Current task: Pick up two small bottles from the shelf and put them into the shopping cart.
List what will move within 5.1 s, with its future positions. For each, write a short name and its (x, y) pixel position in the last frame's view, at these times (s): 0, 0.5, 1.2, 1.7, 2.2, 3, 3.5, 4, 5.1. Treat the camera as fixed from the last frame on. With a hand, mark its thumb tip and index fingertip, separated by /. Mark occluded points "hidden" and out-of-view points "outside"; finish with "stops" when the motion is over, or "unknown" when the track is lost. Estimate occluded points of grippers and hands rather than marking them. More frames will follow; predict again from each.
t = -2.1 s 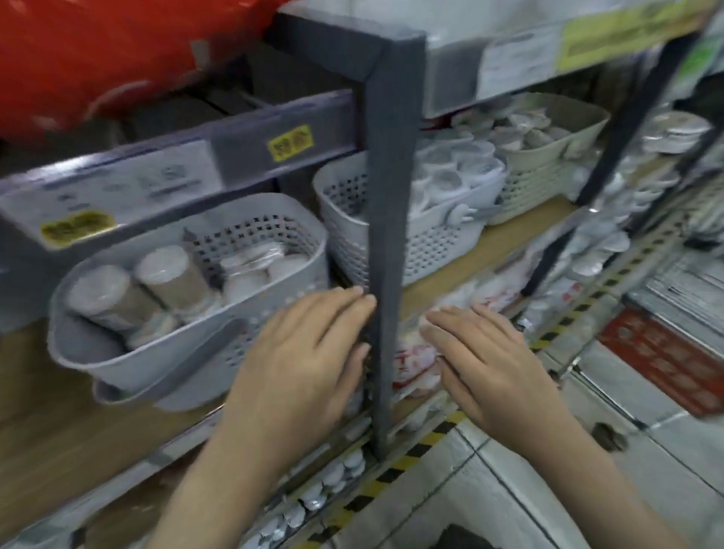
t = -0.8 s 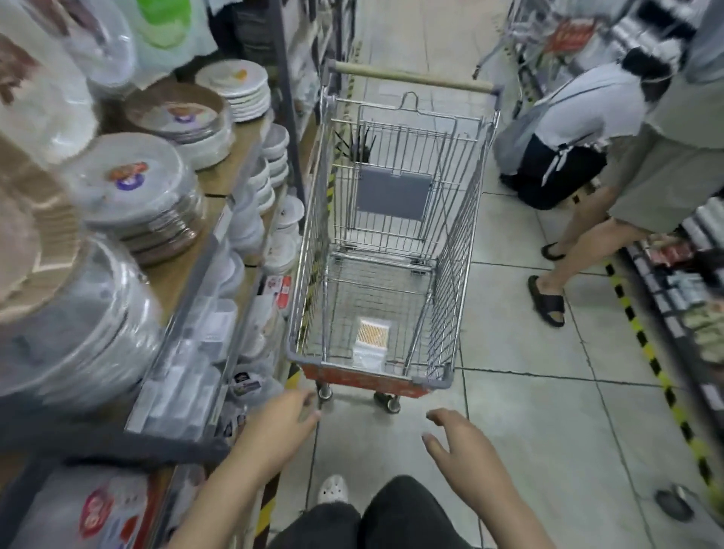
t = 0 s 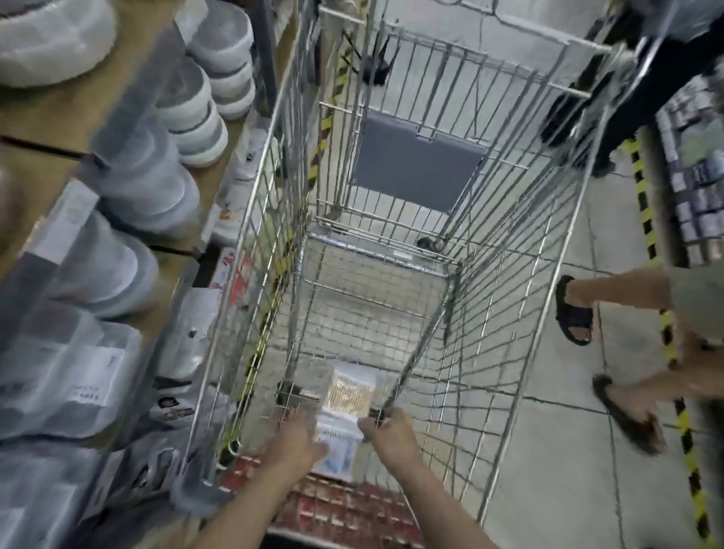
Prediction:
cotton swab packet: (336, 448) (339, 450) (305, 440) outside hidden hidden hidden hidden hidden
cotton swab packet: (350, 393) (352, 390) (398, 417) outside outside hidden hidden hidden hidden
left hand: (325, 443)/(312, 428) (332, 447)/(321, 430) (289, 436)/(269, 431) outside unknown
right hand: (354, 419)/(379, 410) (347, 400)/(376, 393) (407, 425)/(413, 423) outside outside unknown

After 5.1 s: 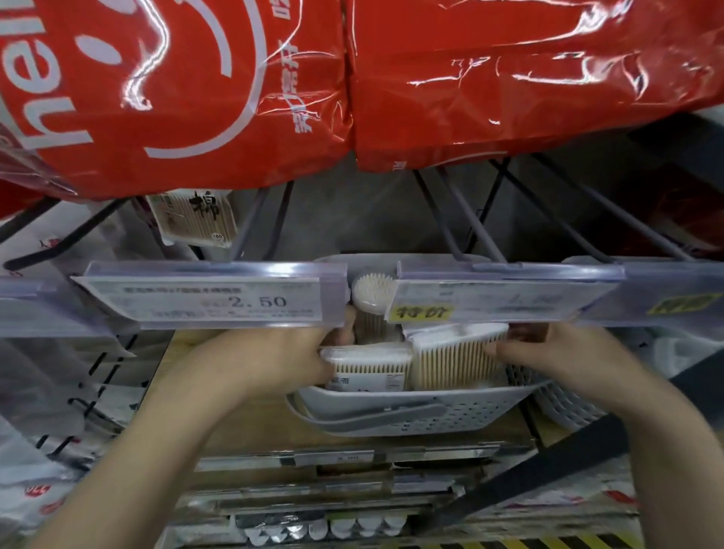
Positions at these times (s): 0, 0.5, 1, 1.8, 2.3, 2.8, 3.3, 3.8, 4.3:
cotton swab packet: (368, 368) (376, 372) (367, 394) (447, 362) (462, 358) (451, 359) (559, 402) hidden hidden
cotton swab packet: (455, 357) (448, 380) (429, 408) hidden hidden hidden hidden hidden hidden
left hand: (339, 363)/(336, 352) (380, 364)/(373, 388) (382, 374)/(358, 391) (445, 341)/(430, 354) (444, 341)/(431, 338) (423, 347)/(415, 337) outside outside outside
right hand: (484, 349)/(483, 324) (452, 377)/(440, 381) (436, 405)/(437, 404) (474, 347)/(455, 339) (471, 335)/(468, 326) (492, 341)/(479, 322) outside outside outside

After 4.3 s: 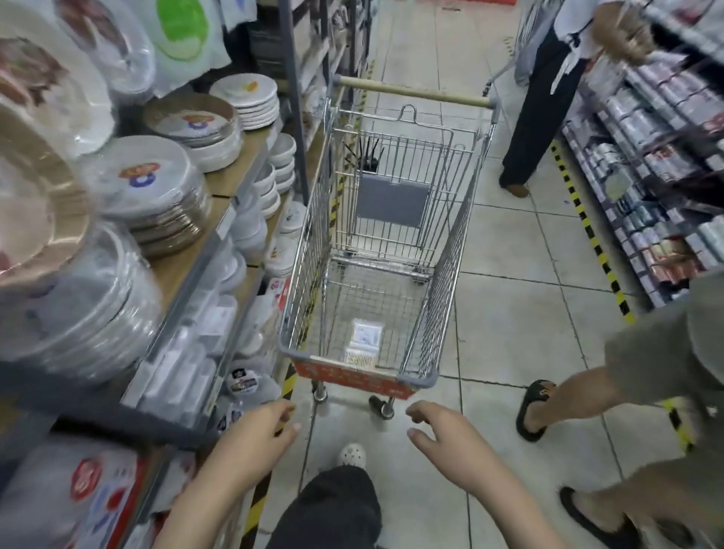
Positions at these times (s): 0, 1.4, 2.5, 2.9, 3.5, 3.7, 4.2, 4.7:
cotton swab packet: (360, 359) (361, 359) (288, 285) (233, 488) outside hidden hidden hidden
cotton swab packet: (365, 335) (365, 326) (354, 277) (296, 356) outside outside hidden hidden
left hand: (300, 422)/(300, 402) (361, 362)/(347, 362) (279, 309)/(282, 305) (230, 526)/(241, 525) outside unknown
right hand: (408, 424)/(402, 406) (367, 335)/(379, 335) (367, 286)/(364, 288) (310, 356)/(311, 361) outside outside unknown

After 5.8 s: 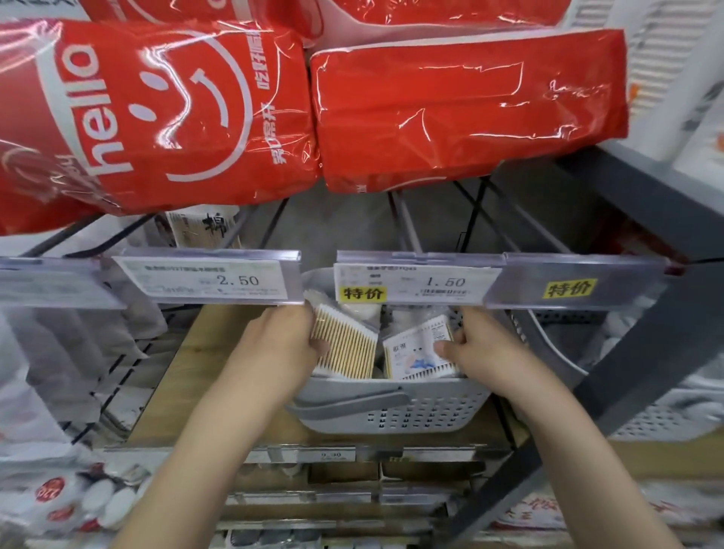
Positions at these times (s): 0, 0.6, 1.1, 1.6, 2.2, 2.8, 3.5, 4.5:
cotton swab packet: (343, 343) (361, 359) (362, 359) (376, 376) stops
left hand: (326, 335)/(318, 330) (323, 349)/(322, 347) (329, 344)/(321, 337) (380, 389)/(397, 360) outside outside outside outside
right hand: (434, 339)/(441, 330) (458, 356)/(461, 320) (455, 351)/(457, 351) (478, 419)/(468, 379) outside outside outside outside

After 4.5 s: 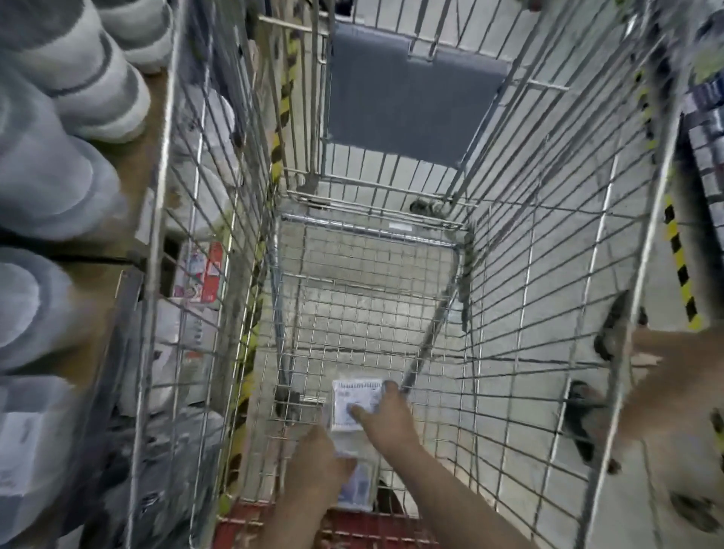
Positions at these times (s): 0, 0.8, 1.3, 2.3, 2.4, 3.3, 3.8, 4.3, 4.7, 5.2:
cotton swab packet: (353, 480) (309, 456) (220, 547) hidden hidden hidden hidden hidden hidden hidden
cotton swab packet: (358, 403) (391, 386) (435, 526) hidden hidden hidden hidden hidden hidden hidden
left hand: (351, 455)/(324, 427) (296, 438)/(294, 433) (173, 545)/(194, 507) unknown
right hand: (345, 404)/(383, 382) (406, 386)/(411, 381) (472, 538)/(457, 494) unknown

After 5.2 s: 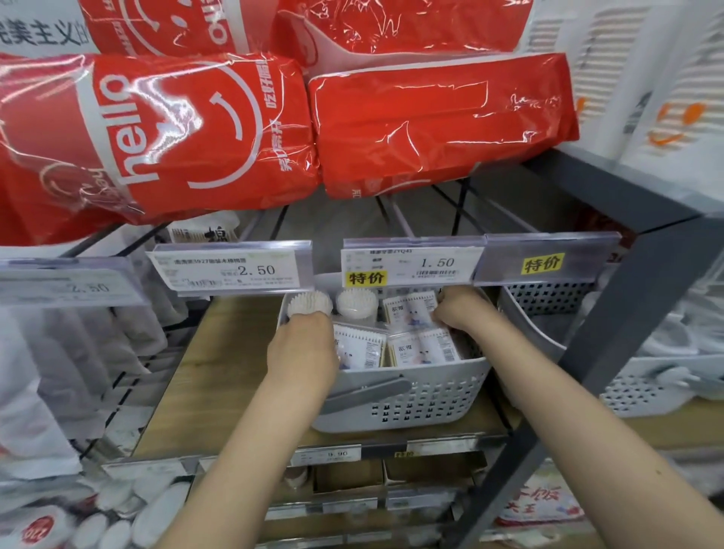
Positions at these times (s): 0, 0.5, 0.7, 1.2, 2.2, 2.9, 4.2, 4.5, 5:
cotton swab packet: (412, 310) (410, 312) (405, 311) (435, 321) hidden hidden hidden hidden hidden
left hand: (330, 348)/(316, 333) (331, 335)/(323, 332) (349, 344)/(346, 326) (511, 456)/(514, 425) outside outside outside outside outside
right hand: (442, 312)/(442, 311) (439, 311)/(442, 315) (436, 300)/(433, 293) (591, 539)/(576, 489) outside outside outside outside outside

